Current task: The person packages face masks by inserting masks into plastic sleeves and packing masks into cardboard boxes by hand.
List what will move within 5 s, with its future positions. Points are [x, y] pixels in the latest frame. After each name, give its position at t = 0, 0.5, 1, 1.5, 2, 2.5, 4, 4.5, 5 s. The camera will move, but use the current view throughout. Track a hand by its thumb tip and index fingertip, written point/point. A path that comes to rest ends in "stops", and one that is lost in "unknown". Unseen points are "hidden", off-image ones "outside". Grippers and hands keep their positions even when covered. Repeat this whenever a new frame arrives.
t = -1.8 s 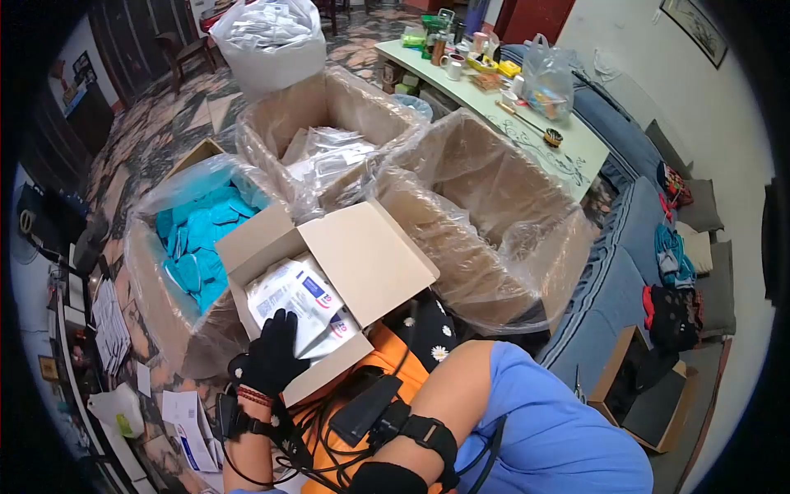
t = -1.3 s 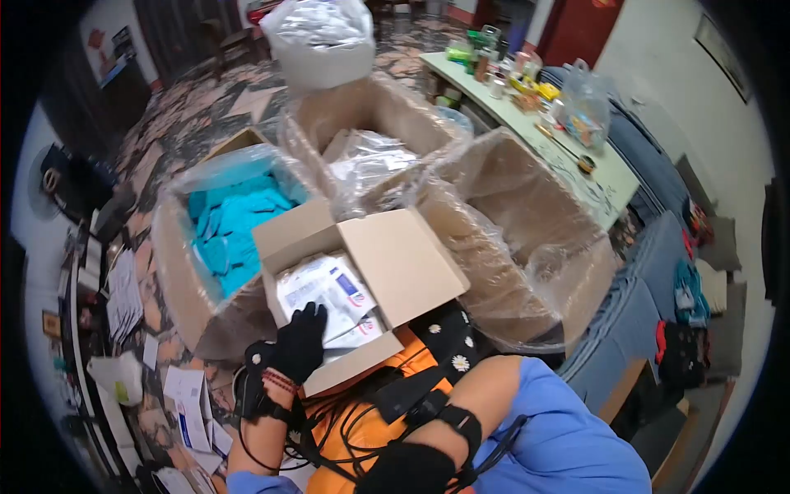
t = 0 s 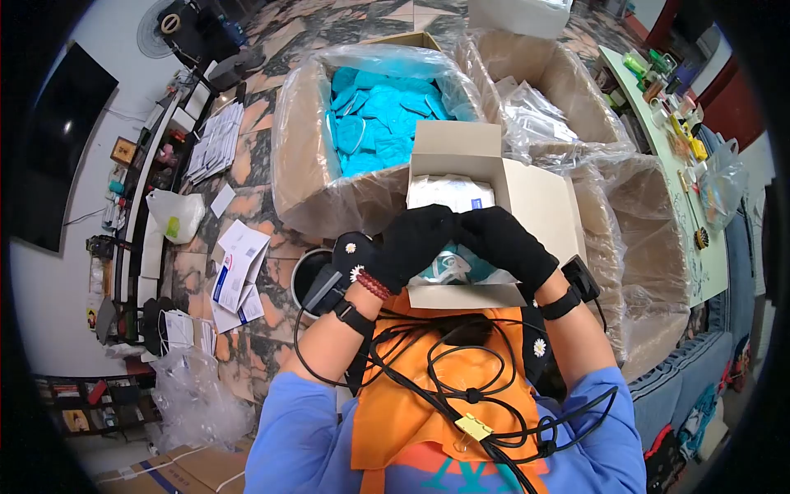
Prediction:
white mask packet: [459, 262] [485, 265] [474, 286] [475, 286] [476, 262] [462, 262] hidden hidden hidden
white mask packet: [452, 194] [452, 194] [452, 194] [452, 194] [469, 180] [455, 219] [465, 250] [458, 257] hidden
white mask packet: hidden hidden hidden hidden hidden hidden [464, 198] [448, 205] [472, 251]
left hand: [453, 226]/[454, 222] [451, 214]/[452, 210] [448, 226]/[447, 208] [459, 260]/[465, 211] [432, 192]/[441, 176] [450, 212]/[453, 203] [436, 189]/[443, 174] [451, 192]/[448, 184] [438, 201]/[431, 206]
right hand: [456, 232]/[455, 229] [458, 280]/[454, 274] [456, 318]/[459, 311] [457, 327]/[453, 322] [457, 296]/[458, 284] [472, 217]/[475, 204] [450, 272]/[467, 254] [458, 203]/[456, 189] [452, 263]/[450, 259]

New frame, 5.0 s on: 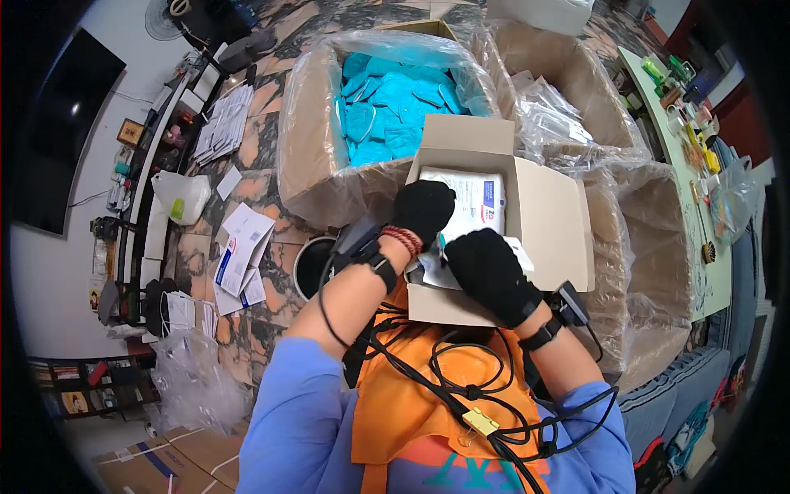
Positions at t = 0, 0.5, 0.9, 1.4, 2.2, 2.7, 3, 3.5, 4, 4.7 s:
white mask packet: [467, 201] [467, 201] [470, 190] [457, 213] [491, 266] [475, 264] [466, 267] [466, 267] hidden hidden
white mask packet: hidden hidden hidden hidden [466, 210] [466, 210] [471, 199] [455, 219] [479, 266] [476, 262]
left hand: [447, 198]/[439, 201] [433, 233]/[453, 193] [436, 202]/[449, 182] [451, 207]/[446, 203] [438, 204]/[433, 206] [445, 236]/[459, 196] [445, 207]/[452, 190] [450, 200]/[447, 198] [443, 198]/[434, 203] [436, 222]/[458, 191]
right hand: [457, 264]/[455, 260] [448, 292]/[458, 264] [462, 273]/[460, 258] [467, 214]/[470, 211] [464, 292]/[465, 287] [453, 293]/[463, 270] [466, 264]/[477, 242] [467, 207]/[468, 205] [456, 270]/[456, 268] [446, 291]/[456, 263]

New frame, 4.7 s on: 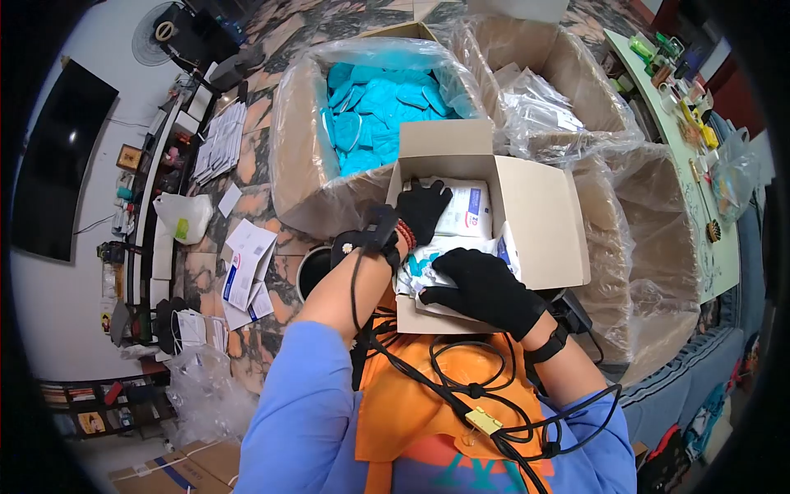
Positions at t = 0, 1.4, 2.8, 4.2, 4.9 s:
white mask packet: [463, 263] [452, 274] stops
white mask packet: [457, 207] [446, 207] [441, 183] [444, 208] [454, 208]
left hand: [426, 225]/[445, 192] [431, 188]/[425, 182] [410, 198]/[412, 186] [436, 177]/[436, 178] [436, 189]/[435, 187]
right hand: [431, 295]/[441, 266] [444, 192]/[448, 187] [471, 179]/[455, 166] [457, 197]/[463, 191] [444, 212]/[449, 212]

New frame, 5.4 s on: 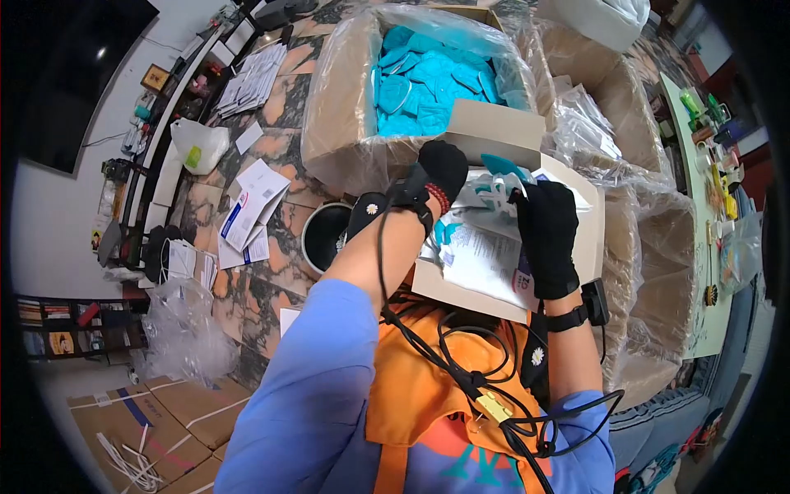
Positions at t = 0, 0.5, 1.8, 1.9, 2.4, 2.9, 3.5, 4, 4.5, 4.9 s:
white mask packet: [500, 191] [492, 163] [505, 182] [507, 182] [502, 179] [531, 180] hidden hidden hidden hidden
bunch of opened mask sleeves: hidden hidden hidden hidden hidden [512, 199] [516, 173] [487, 157] [483, 163] [494, 164]
left hand: [457, 161]/[453, 162] [460, 195]/[456, 191] [468, 152]/[462, 154] [463, 153]/[455, 155] [454, 125]/[452, 115] [502, 235]/[533, 166] [511, 162]/[508, 149] [474, 187]/[479, 145] [476, 159]/[480, 128] [482, 170]/[484, 138]
right hand: [515, 196]/[522, 193] [508, 157]/[513, 156] [485, 204]/[486, 195] [492, 205]/[495, 197] [473, 215]/[470, 206] [562, 257]/[570, 242] [565, 233]/[585, 214] [499, 183]/[525, 142] [512, 188]/[532, 148] [529, 166]/[536, 136]

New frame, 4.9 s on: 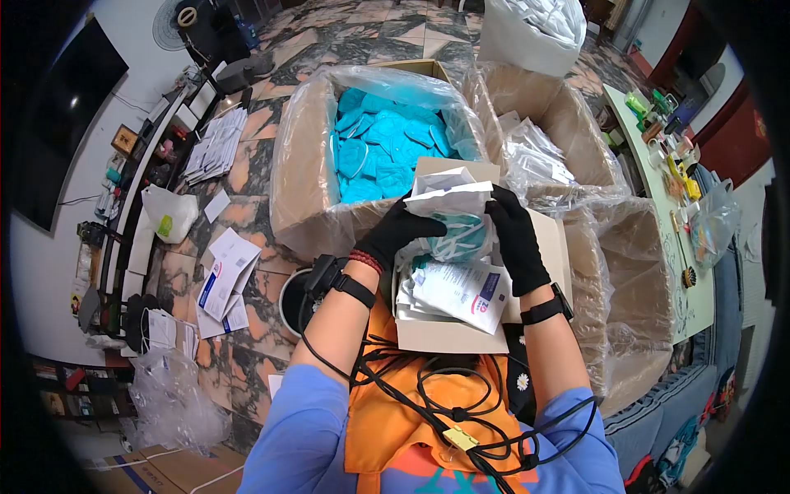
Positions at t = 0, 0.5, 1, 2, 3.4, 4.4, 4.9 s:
bunch of opened mask sleeves: [452, 219] [447, 222] [447, 222] [476, 203] [553, 206] [513, 222] [569, 216]
bunch of teal masks: hidden hidden hidden hidden [444, 238] [427, 221] [451, 218]
left hand: [441, 227]/[440, 196] [424, 184]/[428, 181] [424, 185]/[427, 181] [447, 214]/[446, 183] [430, 227]/[429, 209] [465, 229]/[466, 217] [429, 217]/[424, 189]
right hand: [483, 215]/[487, 185] [489, 222]/[489, 216] [484, 213]/[486, 207] [487, 213]/[491, 202] [575, 213]/[559, 206] [543, 223]/[523, 215] [557, 234]/[552, 231]

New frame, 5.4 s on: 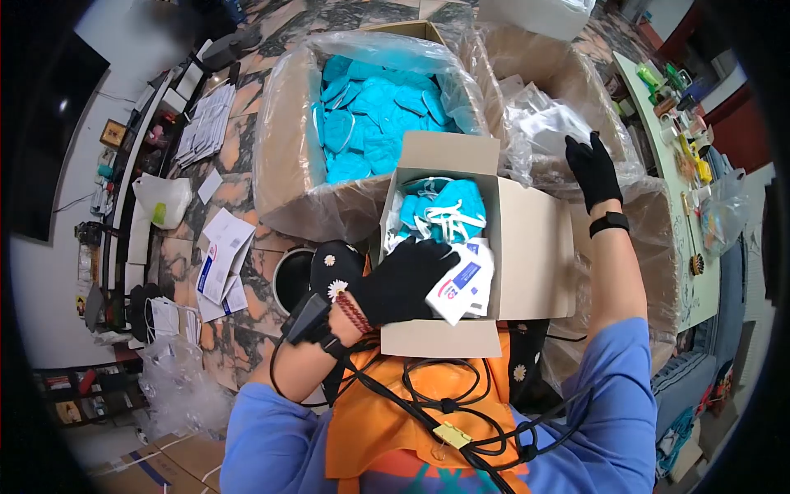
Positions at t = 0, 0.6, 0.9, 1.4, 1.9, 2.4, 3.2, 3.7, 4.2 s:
bunch of opened mask sleeves: [454, 282] [465, 246] [461, 206] [457, 256] [460, 257] [511, 230] [538, 250] [604, 254] [589, 130]
bunch of teal masks: hidden hidden hidden hidden hidden [453, 276] [480, 255] [438, 246] [441, 244]
left hand: [434, 307]/[459, 257] [446, 240]/[456, 226] [430, 224]/[431, 198] [432, 283]/[449, 234] [423, 271]/[432, 197] [446, 271]/[452, 235] [484, 251]/[468, 192] [426, 216]/[418, 194] [425, 239]/[425, 224]
right hand: [576, 146]/[574, 138] [529, 243]/[528, 220] [520, 254]/[531, 216] [469, 258]/[475, 226] [509, 260]/[507, 247] [560, 238]/[559, 226] [585, 247]/[570, 224] [602, 253]/[606, 234] [601, 179]/[621, 161]

